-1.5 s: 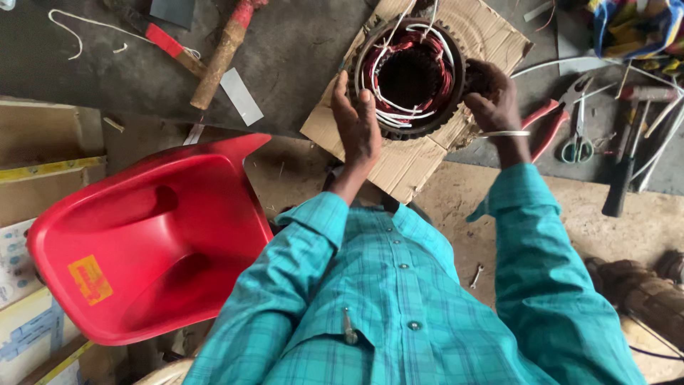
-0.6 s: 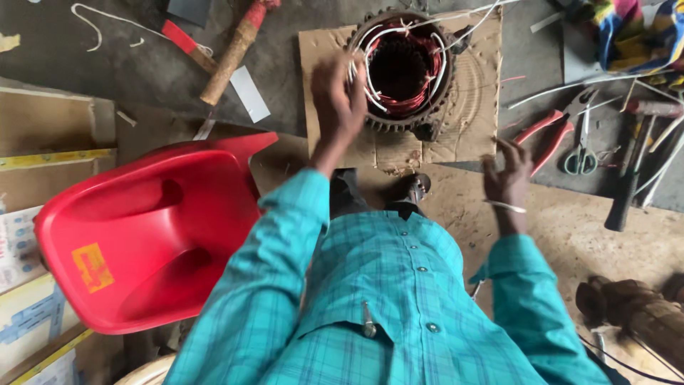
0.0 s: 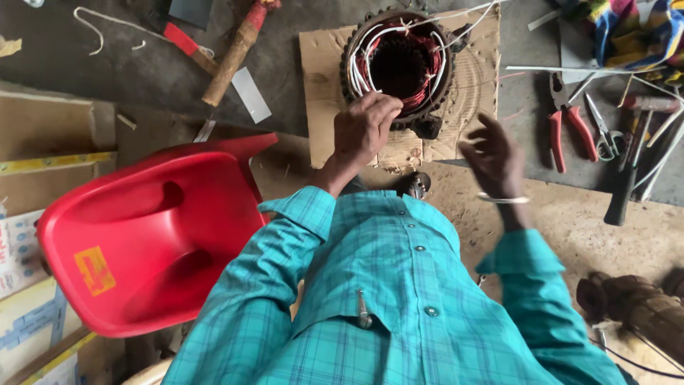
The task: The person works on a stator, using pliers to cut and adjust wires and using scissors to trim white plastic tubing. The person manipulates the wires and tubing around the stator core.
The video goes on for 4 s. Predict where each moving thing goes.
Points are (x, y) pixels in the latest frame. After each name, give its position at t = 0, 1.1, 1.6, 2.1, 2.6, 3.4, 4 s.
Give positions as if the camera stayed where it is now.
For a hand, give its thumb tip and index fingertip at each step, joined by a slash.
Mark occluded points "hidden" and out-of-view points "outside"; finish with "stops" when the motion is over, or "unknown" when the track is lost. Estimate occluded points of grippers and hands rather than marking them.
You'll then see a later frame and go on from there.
left hand: (398, 110)/(399, 106) (437, 73)/(432, 30) (458, 33)/(449, 32) outside (407, 115)/(406, 109) (463, 87)/(464, 83) (464, 97)/(457, 91)
right hand: (465, 148)/(481, 122) (483, 103)/(484, 91) (480, 142)/(477, 133) (507, 136)/(500, 130) (441, 101)/(445, 95) (535, 96)/(537, 85) (449, 119)/(450, 110)

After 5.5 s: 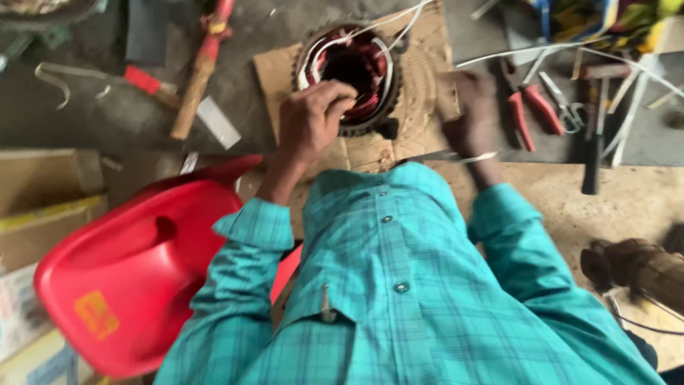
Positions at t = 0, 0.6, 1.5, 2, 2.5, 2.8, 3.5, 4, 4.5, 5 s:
red-handled pliers: (523, 98) (516, 97) (345, 140) (347, 139) (357, 150) (470, 142) (513, 110) stops
left hand: (351, 99)/(350, 95) (326, 84)/(324, 78) (323, 99)/(319, 94) (325, 103)/(322, 98) (279, 104)/(278, 97) (299, 181)/(295, 166) (391, 172)/(391, 161) (394, 175)/(396, 169) (389, 159)/(391, 152) (386, 143)/(394, 137)
right hand: (436, 109)/(447, 79) (509, 125)/(508, 122) (366, 168)/(336, 160) (362, 181)/(359, 171) (388, 192)/(373, 177) (473, 168)/(466, 155) (414, 167)/(406, 158) (422, 154)/(420, 146) (394, 146)/(397, 144) (391, 149)/(391, 144)

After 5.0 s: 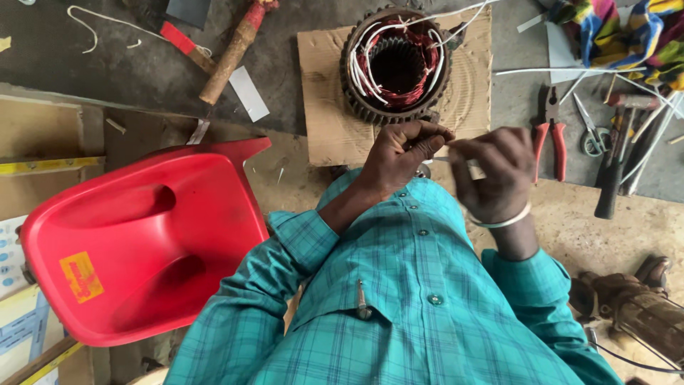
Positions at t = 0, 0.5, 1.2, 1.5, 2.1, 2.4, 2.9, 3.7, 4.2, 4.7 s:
green-handled scissors: (591, 129) (591, 129) (591, 129) (591, 129) (591, 129) (591, 129) (591, 129) (591, 129) (591, 129) (612, 125)
left hand: (440, 140)/(449, 135) (440, 149)/(447, 142) (456, 171)/(465, 159) (455, 161)/(462, 152) (450, 104)/(455, 95) (440, 107)/(440, 98) (432, 119)/(428, 114) (401, 126)/(402, 120) (375, 141)/(373, 136) (384, 161)/(380, 157)
right hand: (453, 146)/(457, 142) (443, 158)/(453, 132) (470, 139)/(455, 144) (475, 132)/(456, 132) (450, 107)/(454, 83) (441, 111)/(442, 88) (430, 122)/(438, 109) (526, 107)/(534, 107) (578, 128)/(583, 121) (594, 133)/(600, 131)

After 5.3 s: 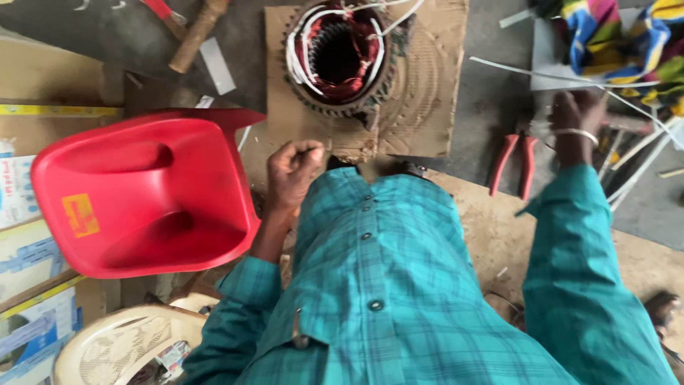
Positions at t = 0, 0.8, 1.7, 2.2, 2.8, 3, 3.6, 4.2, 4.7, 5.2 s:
green-handled scissors: (569, 127) (575, 134) (575, 123) (576, 128) (509, 159) (497, 145) (488, 139) (496, 140) (484, 144) (482, 141)
white plastic tubing: (556, 88) (556, 88) (462, 71) (467, 63) (482, 78) (482, 97) (498, 113) (502, 116) (483, 117) (476, 117)
left hand: (319, 150)/(319, 145) (398, 143)/(399, 138) (444, 113)/(437, 103) (463, 88)/(451, 77) (467, 89)/(467, 89) (467, 103)/(468, 104) (473, 117)/(472, 114) (477, 120)/(480, 120) (477, 93)/(494, 107) (476, 68)/(497, 117)
right hand: (563, 91)/(563, 95) (537, 109)/(542, 102) (566, 151)/(576, 145) (562, 155)/(582, 140) (494, 183)/(512, 162) (487, 166)/(499, 142) (485, 159)/(493, 134) (491, 161)/(498, 137) (488, 167)/(486, 142) (487, 159)/(484, 139)

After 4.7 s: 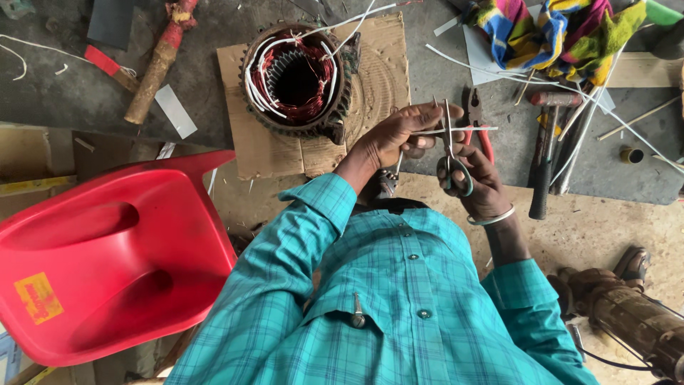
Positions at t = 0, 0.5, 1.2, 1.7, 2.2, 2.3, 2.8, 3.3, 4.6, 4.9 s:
green-handled scissors: (450, 155) (447, 153) (488, 157) (501, 139) (495, 159) stops
white plastic tubing: (444, 130) (438, 132) (393, 122) (381, 115) stops
short white tubing piece: hidden hidden (410, 48) (406, 126) (375, 148) (387, 137) (383, 142) (387, 120) (380, 110) (381, 108)
left hand: (433, 110)/(452, 119) (428, 88)/(456, 127) (417, 63)/(416, 62) (397, 148)/(393, 137) (349, 163)/(343, 152) (323, 146)/(312, 134) (348, 122)/(346, 117) (355, 118)/(354, 111) (363, 117)/(363, 105) (364, 117)/(363, 105)
right hand: (458, 174)/(451, 151) (456, 168)/(448, 149) (480, 169)/(490, 157) (501, 153)/(503, 151) (378, 150)/(377, 146) (387, 143)/(386, 139) (393, 137)/(397, 129) (399, 114)/(403, 104) (389, 104)/(393, 93) (388, 107)/(391, 95)

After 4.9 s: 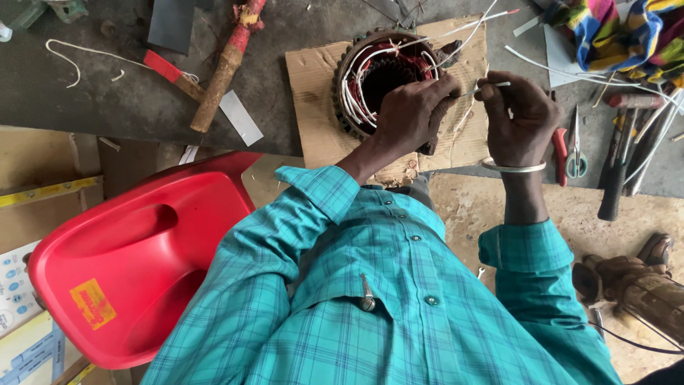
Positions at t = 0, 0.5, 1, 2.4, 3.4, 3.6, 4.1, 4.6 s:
green-handled scissors: (576, 152) (576, 152) (576, 152) (576, 152) (576, 152) (585, 119) (583, 126) (391, 173)
short white tubing piece: (494, 86) (497, 88) (497, 88) (432, 98) (419, 96) stops
left hand: (457, 99)/(456, 86) (458, 101)/(457, 88) (458, 101)/(458, 91) (396, 117)/(394, 112) (386, 123)/(390, 113) (383, 123)/(386, 115) (378, 144)/(375, 135) (405, 185)/(397, 177)
right hand: (489, 87)/(492, 75) (493, 86)/(496, 74) (492, 87)/(496, 76) (430, 103)/(436, 95) (559, 158)/(574, 145) (571, 151)/(596, 135) (558, 150)/(567, 147) (429, 184)/(440, 154)

